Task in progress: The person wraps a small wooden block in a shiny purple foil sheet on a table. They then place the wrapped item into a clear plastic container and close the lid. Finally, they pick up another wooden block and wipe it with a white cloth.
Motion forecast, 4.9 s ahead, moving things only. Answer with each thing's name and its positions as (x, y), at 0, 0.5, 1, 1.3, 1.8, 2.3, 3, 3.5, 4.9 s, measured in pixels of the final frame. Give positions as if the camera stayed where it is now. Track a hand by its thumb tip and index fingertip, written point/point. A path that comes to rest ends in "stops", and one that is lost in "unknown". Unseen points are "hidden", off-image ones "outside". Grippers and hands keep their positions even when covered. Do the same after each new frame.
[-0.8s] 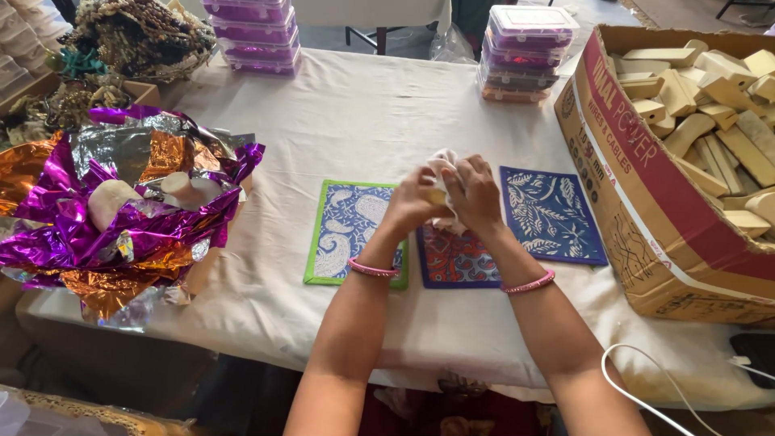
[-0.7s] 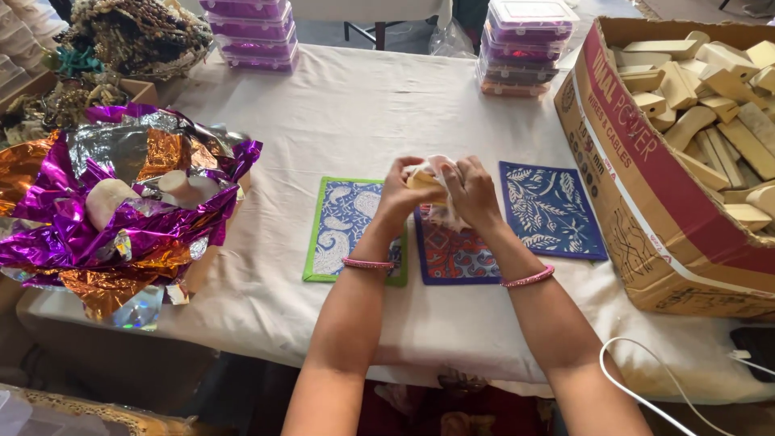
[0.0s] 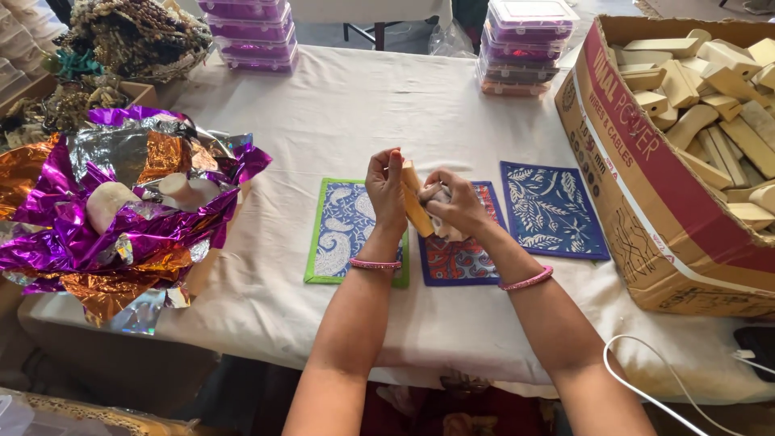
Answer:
small wooden block: (414, 201) (417, 174) (426, 184) (411, 179) (441, 179) (431, 178) (435, 191) (438, 199) hidden
white cloth: (443, 213) (442, 217) (480, 159) (421, 185) (453, 170) (446, 194) (431, 181) (465, 181) (457, 204)
left hand: (395, 154)/(398, 153) (423, 167)/(413, 147) (432, 167)/(419, 154) (394, 158)/(416, 159) (448, 175)/(439, 144) (438, 177)/(429, 152) (424, 170)/(440, 164) (437, 175)/(447, 166) (447, 217)/(446, 187)
right hand: (422, 203)/(426, 187) (418, 216)/(428, 178) (487, 165)/(490, 151) (421, 196)/(429, 153) (448, 175)/(459, 148) (444, 178)/(445, 173) (427, 184)/(433, 155) (465, 175)/(468, 143) (451, 173)/(454, 174)

